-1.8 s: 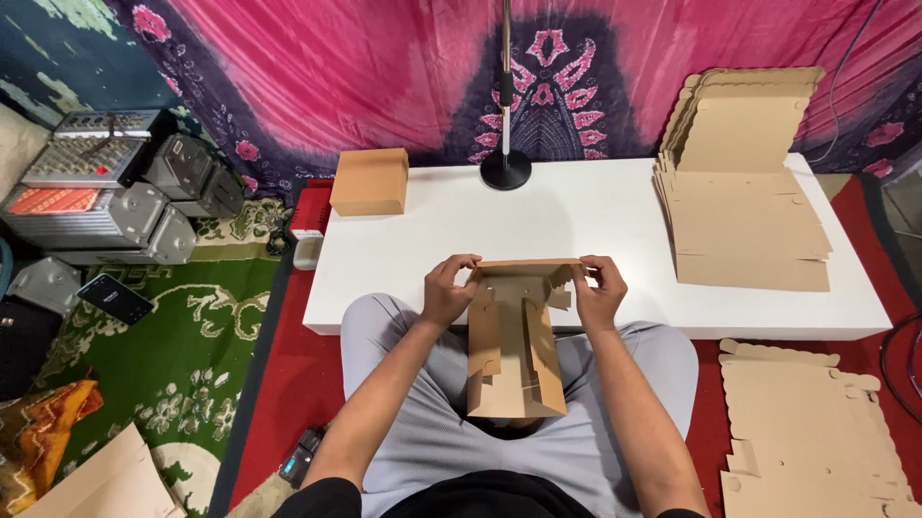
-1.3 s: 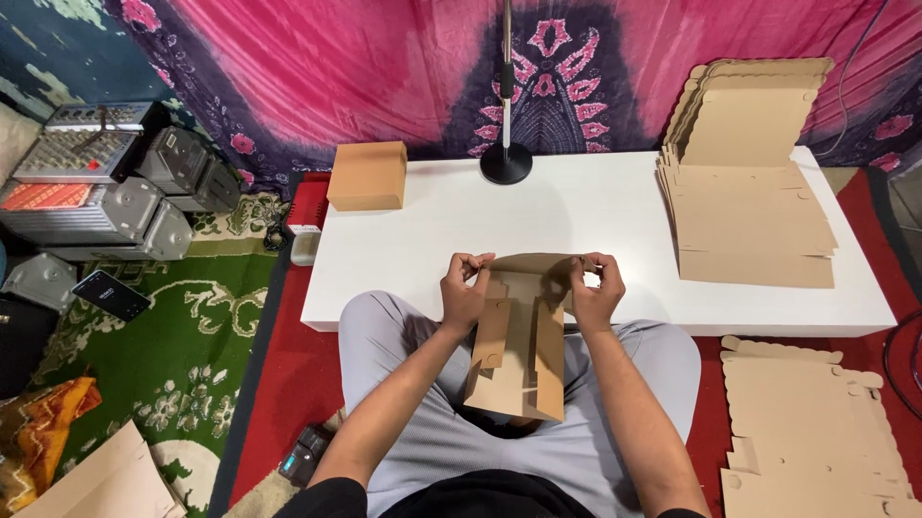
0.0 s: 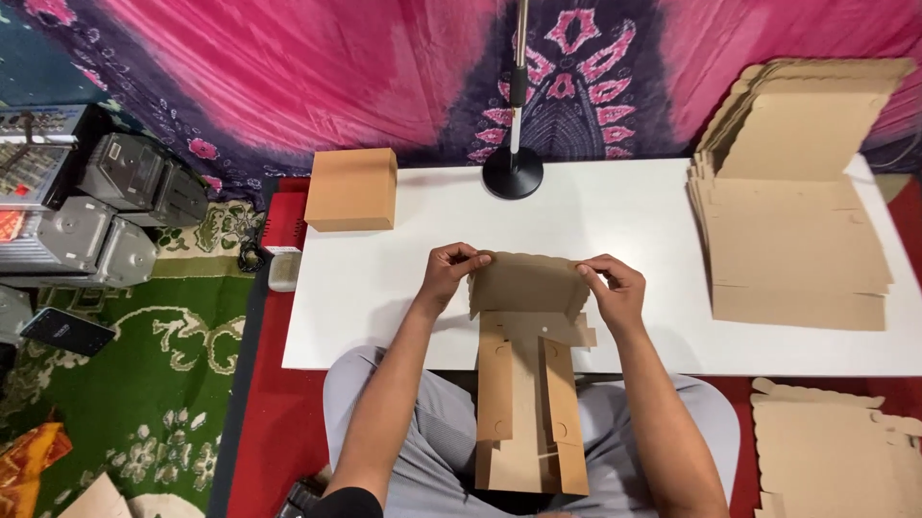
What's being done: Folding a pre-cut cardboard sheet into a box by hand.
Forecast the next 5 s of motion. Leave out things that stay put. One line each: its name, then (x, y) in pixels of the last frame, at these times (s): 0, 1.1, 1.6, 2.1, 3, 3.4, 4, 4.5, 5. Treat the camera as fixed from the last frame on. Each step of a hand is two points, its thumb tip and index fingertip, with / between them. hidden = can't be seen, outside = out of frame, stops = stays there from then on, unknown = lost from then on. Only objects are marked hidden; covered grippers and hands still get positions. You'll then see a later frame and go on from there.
partly folded brown cardboard box blank: (529, 360) (529, 349) (530, 364) (531, 358) (530, 351) (530, 393) (534, 431) (533, 400) (530, 387)
left hand: (493, 257)/(483, 259) (480, 246)/(481, 250) (483, 270)/(484, 280) (475, 269)/(486, 270) (494, 259)/(486, 278) (484, 302)/(485, 303) (473, 385)/(478, 390) (474, 374)/(481, 379) (465, 363)/(482, 363)
right hand: (579, 265)/(577, 263) (589, 256)/(581, 259) (585, 284)/(582, 295) (590, 282)/(581, 277) (580, 271)/(575, 281) (586, 316)/(579, 315) (585, 396)/(577, 396) (585, 375)/(578, 382) (580, 374)/(576, 381)

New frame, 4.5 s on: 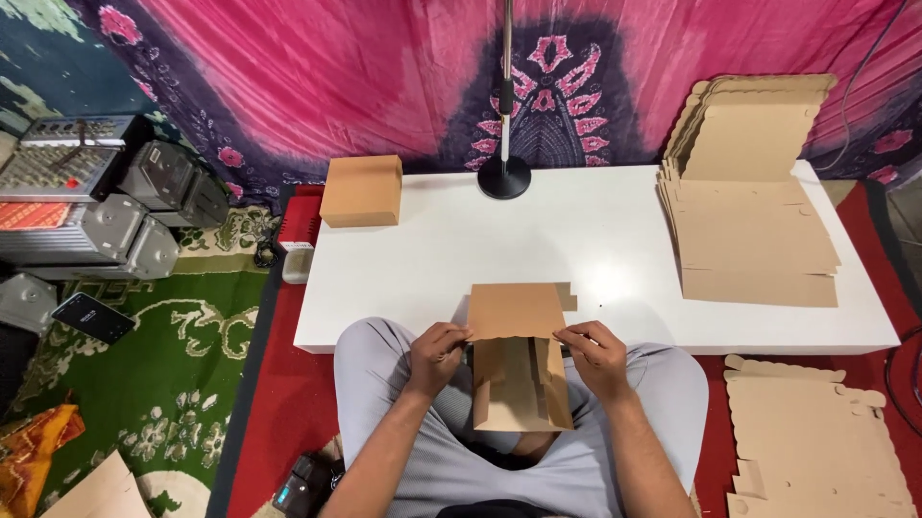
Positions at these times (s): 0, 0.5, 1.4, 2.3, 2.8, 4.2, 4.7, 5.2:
partly folded brown cardboard box blank: (519, 353) (516, 339) (515, 336) (515, 333) (521, 333) (524, 340) (520, 349) (509, 348)
left hand: (466, 332)/(473, 335) (459, 321)/(473, 319) (466, 325)/(466, 341) (475, 329)/(472, 321) (482, 336)/(477, 325) (485, 316)/(482, 317) (479, 303)/(479, 308) (473, 270)/(471, 278)
right hand: (563, 331)/(557, 336) (558, 328)/(555, 333) (557, 330)/(562, 346) (549, 332)/(552, 331) (555, 330)/(557, 331) (558, 326)/(564, 326) (565, 329)/(578, 300) (563, 301)/(566, 263)

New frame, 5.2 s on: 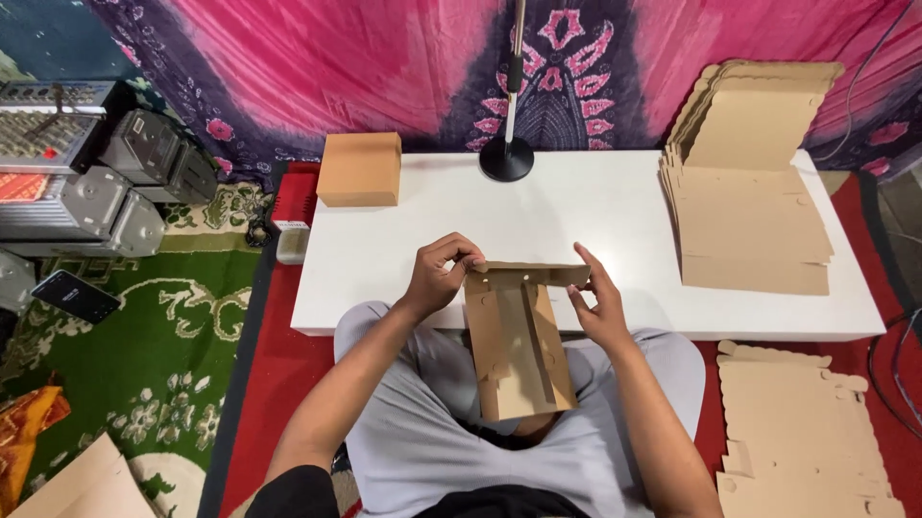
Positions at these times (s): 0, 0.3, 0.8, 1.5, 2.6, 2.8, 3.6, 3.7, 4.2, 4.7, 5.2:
partly folded brown cardboard box blank: (519, 334) (519, 326) (522, 325) (518, 330) (519, 303) (512, 293) (509, 302) (513, 300) (511, 300) (514, 270) (529, 263)
left hand: (485, 254)/(483, 262) (477, 244)/(474, 228) (485, 273)/(489, 261) (480, 266)/(488, 269) (489, 260)/(483, 266) (477, 254)/(476, 252) (476, 254)/(465, 240) (484, 257)/(472, 237) (477, 253)/(479, 259) (479, 257)/(479, 269) (489, 269)/(489, 286)
right hand: (572, 287)/(577, 248) (550, 276)/(558, 273) (578, 263)/(574, 269) (564, 264)/(558, 262) (567, 252)/(560, 249) (572, 262)/(564, 248) (572, 262)/(558, 259) (554, 272)/(551, 265) (556, 263)/(541, 269) (553, 267)/(547, 278) (570, 262)/(561, 278)

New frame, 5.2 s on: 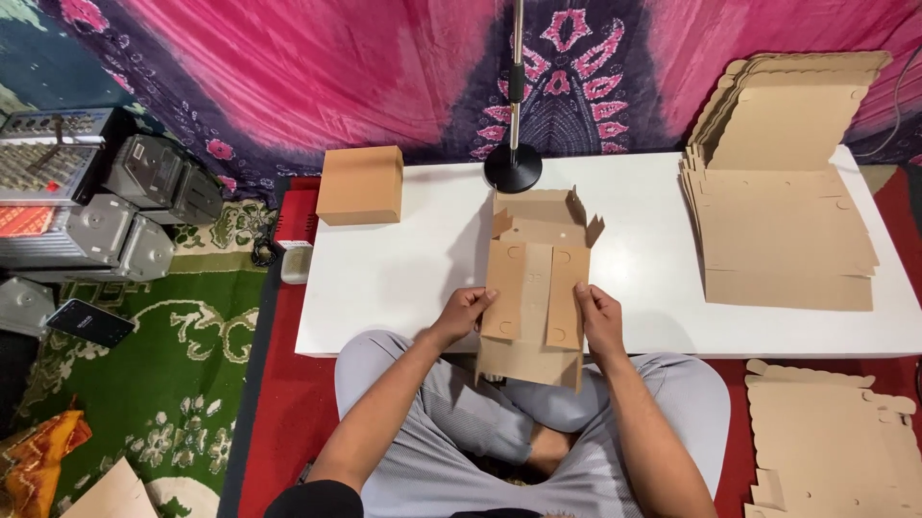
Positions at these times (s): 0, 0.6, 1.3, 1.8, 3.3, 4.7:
partly folded brown cardboard box blank: (537, 285) (548, 280) (532, 311) (519, 336) (517, 374) (526, 390)
left hand: (495, 292)/(495, 310) (493, 293)/(494, 317) (489, 376)/(496, 386) (483, 399)/(492, 399) (482, 380)/(485, 385) (478, 335)/(484, 341)
right hand: (581, 284)/(572, 300) (596, 286)/(588, 309) (577, 360)/(578, 386) (569, 388)/(569, 424) (566, 387)/(562, 390) (583, 360)/(571, 367)

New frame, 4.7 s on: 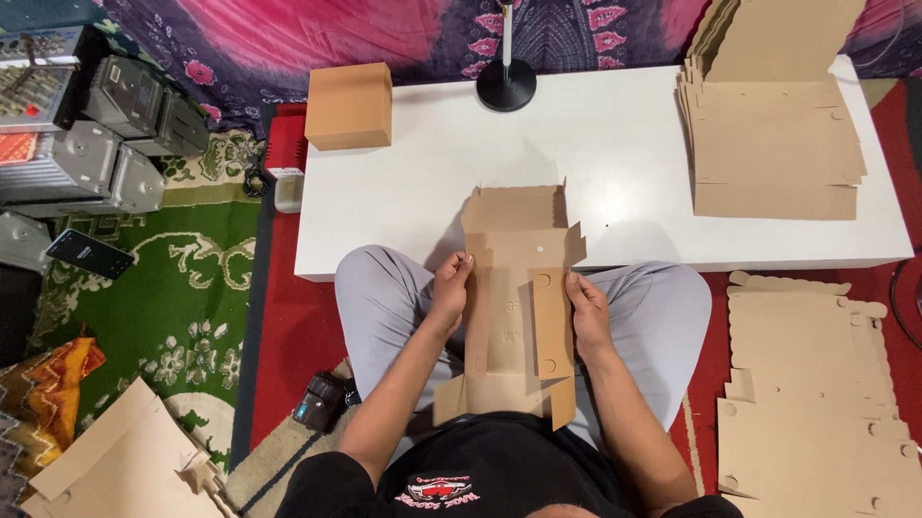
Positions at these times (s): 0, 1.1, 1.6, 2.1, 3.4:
partly folded brown cardboard box blank: (514, 302) (527, 315) (526, 290) (534, 245) (521, 215)
left hand: (468, 254)/(473, 260) (466, 248)/(474, 267) (476, 256)/(492, 272) (458, 236)/(479, 247) (488, 162)/(484, 155)
right hand: (569, 270)/(557, 278) (589, 262)/(580, 252) (597, 253)/(588, 250) (606, 232)/(604, 242) (563, 162)/(566, 143)

